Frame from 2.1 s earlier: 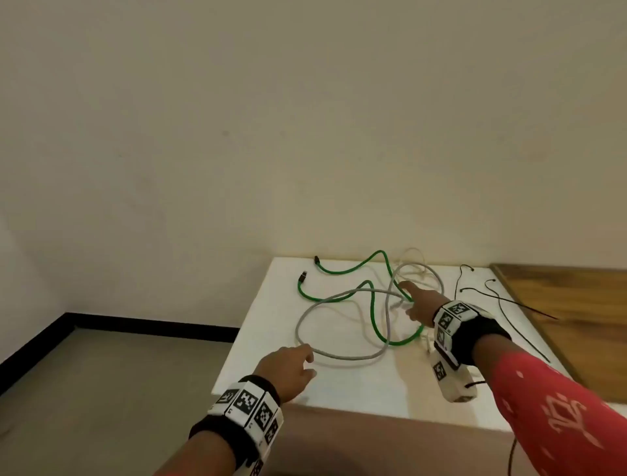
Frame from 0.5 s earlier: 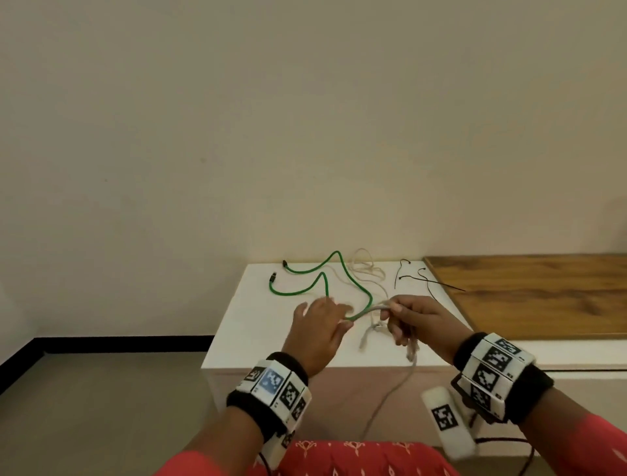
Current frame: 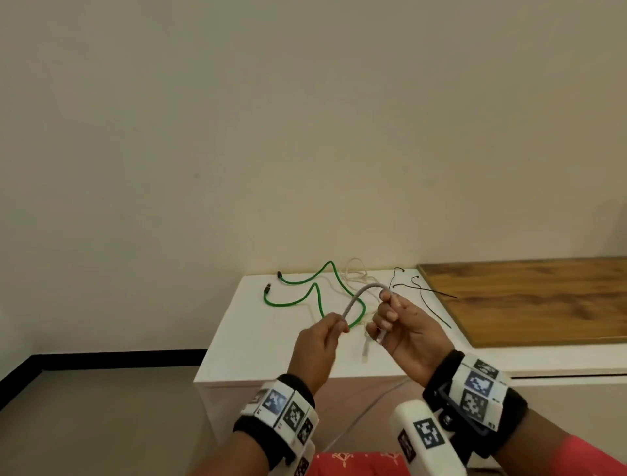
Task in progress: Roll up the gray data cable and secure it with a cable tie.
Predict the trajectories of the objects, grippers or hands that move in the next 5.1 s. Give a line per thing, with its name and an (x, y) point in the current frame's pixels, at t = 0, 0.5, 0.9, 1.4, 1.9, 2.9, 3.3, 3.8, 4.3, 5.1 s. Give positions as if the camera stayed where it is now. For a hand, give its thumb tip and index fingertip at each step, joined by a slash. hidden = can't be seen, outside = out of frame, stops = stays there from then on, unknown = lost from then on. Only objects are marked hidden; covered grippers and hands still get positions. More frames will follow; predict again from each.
gray data cable: (367, 288) (379, 337) (378, 330) (359, 340) (366, 362) (379, 305) (382, 297) (376, 302) (366, 311) (399, 326)
thin white cable: (361, 280) (361, 280) (361, 280) (361, 280) (361, 280) (361, 280) (361, 280) (361, 280) (360, 367) (355, 275)
left hand: (342, 321)/(348, 331) (365, 380)/(370, 369) (357, 367)/(357, 368) (381, 387)/(368, 384) (342, 345)/(338, 353) (329, 326)/(342, 329) (351, 359)/(367, 349) (374, 359)/(363, 370) (362, 322)/(352, 317) (337, 266)/(333, 270)
right hand: (395, 299)/(380, 297) (383, 302)/(382, 305) (363, 331)/(361, 340) (356, 341)/(356, 360) (352, 355)/(365, 372) (404, 269)/(408, 280) (403, 271)/(391, 285) (366, 313)/(366, 326) (356, 319)/(372, 334) (403, 321)/(420, 338)

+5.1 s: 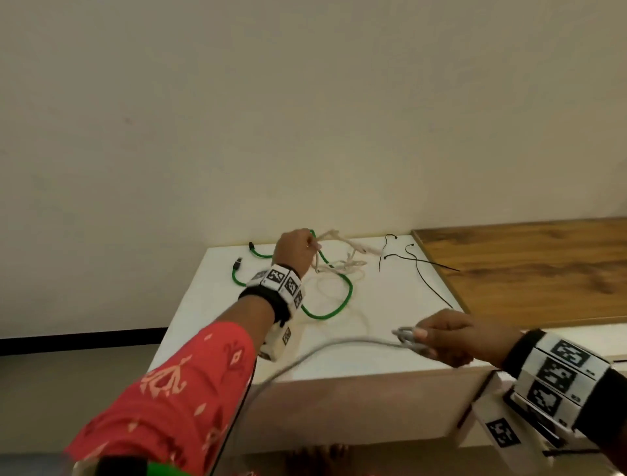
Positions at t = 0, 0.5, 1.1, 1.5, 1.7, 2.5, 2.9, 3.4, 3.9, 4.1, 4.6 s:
gray data cable: (402, 339) (406, 350) (404, 335) (413, 305) (404, 327) (414, 320) (391, 428) (380, 410) (384, 388) (381, 387) (389, 369)
thin white cable: (341, 253) (318, 253) stops
left hand: (317, 243)/(312, 247) (349, 316)/(351, 316) (344, 341)/(344, 370) (319, 381)/(330, 393) (304, 357)/(313, 373) (410, 440)/(408, 411) (397, 421)/(358, 391) (329, 353)/(345, 358) (338, 347)/(365, 389) (331, 350)/(362, 379) (331, 333)/(374, 347)
right hand: (410, 337)/(430, 352) (411, 316)/(430, 348) (444, 279)/(445, 313) (457, 260)/(449, 282) (422, 287)/(421, 316) (397, 306)/(392, 332) (352, 366)/(364, 436) (396, 362)/(412, 391) (430, 338)/(421, 360) (431, 327)/(407, 356) (421, 297)/(420, 348)

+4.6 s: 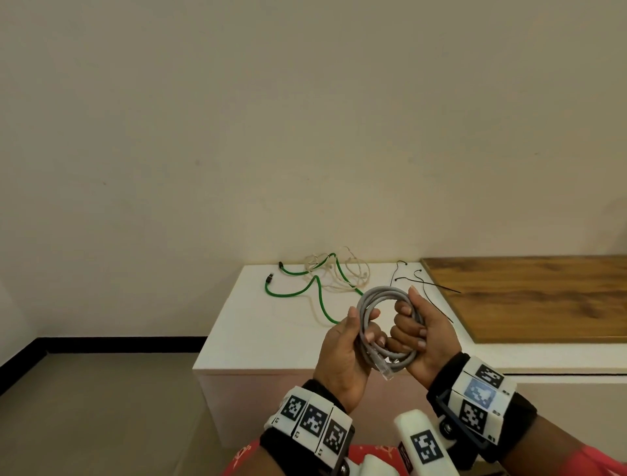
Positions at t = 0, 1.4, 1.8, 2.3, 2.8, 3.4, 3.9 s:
gray data cable: (388, 329) (360, 309) (355, 299) (354, 300) (359, 302) (368, 314) (365, 319)
black cable tie: (428, 283) (428, 283) (404, 277) (401, 258) (404, 316) (393, 334) (381, 353)
left hand: (350, 305)/(378, 314) (337, 287)/(351, 295) (335, 280)/(347, 286) (335, 282)/(346, 287) (335, 277)/(347, 283) (340, 283)/(355, 294) (337, 287)/(352, 299)
right hand: (411, 285)/(408, 313) (430, 299)/(428, 302) (418, 288)/(414, 283) (414, 266)/(406, 271) (373, 283)/(363, 286) (378, 285)/(380, 301) (381, 286)/(374, 301)

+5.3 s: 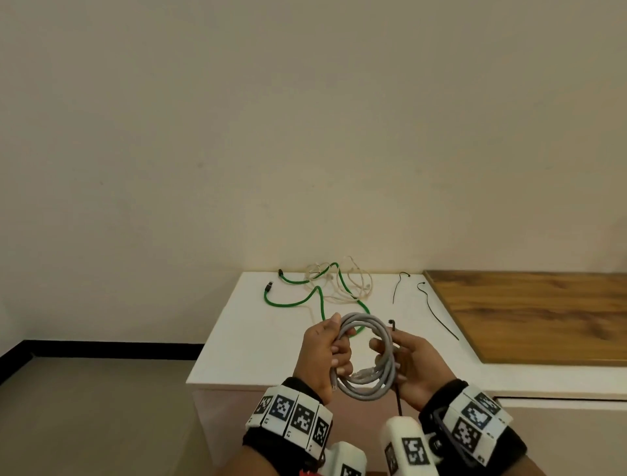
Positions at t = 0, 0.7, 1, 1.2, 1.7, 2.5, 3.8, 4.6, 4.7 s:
gray data cable: (364, 356) (344, 353) (350, 359) (350, 362) (353, 364) (341, 367) (353, 360) (357, 370) (358, 371)
black cable tie: (396, 368) (367, 336) (346, 357) (348, 360) (372, 388) (342, 334) (358, 355) (365, 347) (367, 348)
left hand: (335, 312)/(351, 332) (321, 316)/(336, 333) (335, 323)/(337, 334) (341, 327)/(342, 331) (343, 328)/(347, 338) (336, 328)/(345, 332) (336, 316)/(354, 318) (349, 325)/(366, 326) (355, 328)/(371, 329)
right hand: (380, 331)/(376, 335) (361, 350)/(358, 362) (349, 372)/(346, 385) (350, 363)/(347, 374) (357, 352)/(346, 361) (358, 355)/(346, 346) (362, 341)/(361, 356) (364, 335)/(363, 352) (364, 333)/(365, 350)

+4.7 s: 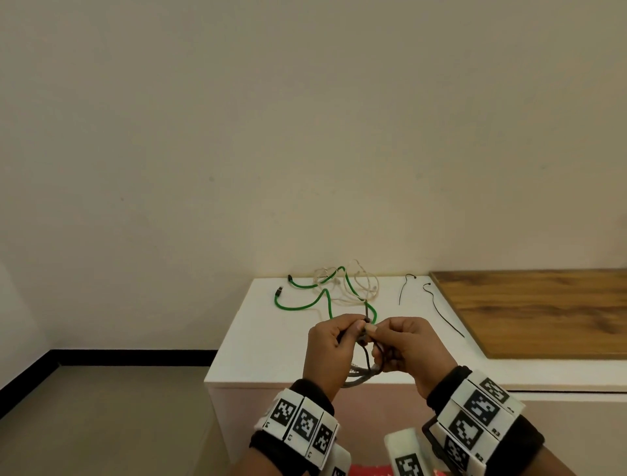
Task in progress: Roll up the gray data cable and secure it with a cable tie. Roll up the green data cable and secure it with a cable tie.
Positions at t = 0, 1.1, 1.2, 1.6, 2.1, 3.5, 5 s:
gray data cable: (361, 361) (363, 383) (367, 387) (370, 383) (341, 384) (262, 354) (262, 353)
green data cable: (328, 295) (328, 295) (328, 295) (328, 295) (328, 295) (314, 290) (271, 235)
thin white cable: (347, 285) (347, 285) (347, 285) (347, 285) (347, 285) (347, 285) (361, 281)
black cable tie: (367, 339) (383, 300) (387, 303) (401, 291) (358, 312) (240, 328) (242, 329)
left hand: (357, 322)/(372, 322) (363, 336)/(375, 346) (367, 339)/(381, 349) (378, 350)/(383, 340) (344, 351)/(350, 350) (248, 324)/(250, 319) (244, 200)/(250, 187)
right hand: (365, 325)/(366, 340) (369, 327)/(367, 335) (372, 328)/(376, 338) (382, 316)/(389, 327) (347, 339)/(344, 342) (316, 325)/(318, 318) (364, 301)/(360, 292)

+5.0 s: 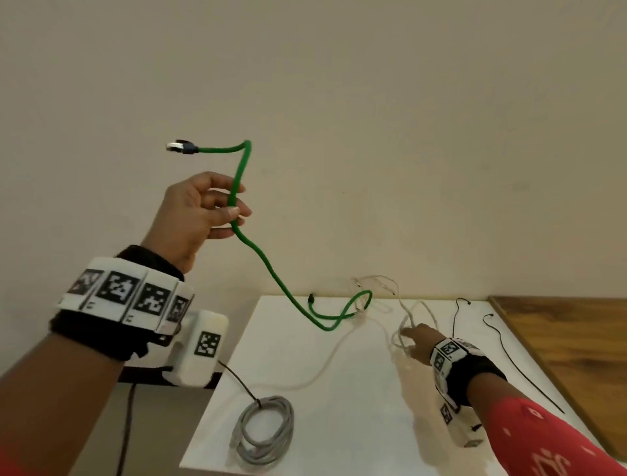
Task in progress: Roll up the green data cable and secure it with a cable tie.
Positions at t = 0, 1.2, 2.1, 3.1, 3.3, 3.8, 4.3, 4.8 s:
green data cable: (274, 275) (421, 425) outside outside (435, 423) (443, 293) (421, 288) (508, 247)
thin white cable: (404, 314) (416, 401) stops
left hand: (236, 208)/(243, 188) (379, 396)/(402, 440) outside/(488, 462) (471, 465)/(455, 471) outside (350, 247)/(364, 241) (321, 220)/(343, 204) (355, 226)/(382, 216)
right hand: (408, 346)/(401, 329) outside outside/(566, 430) (453, 469)/outside (491, 423)/(536, 462) (531, 395)/(575, 445) (518, 406)/(573, 461) outside

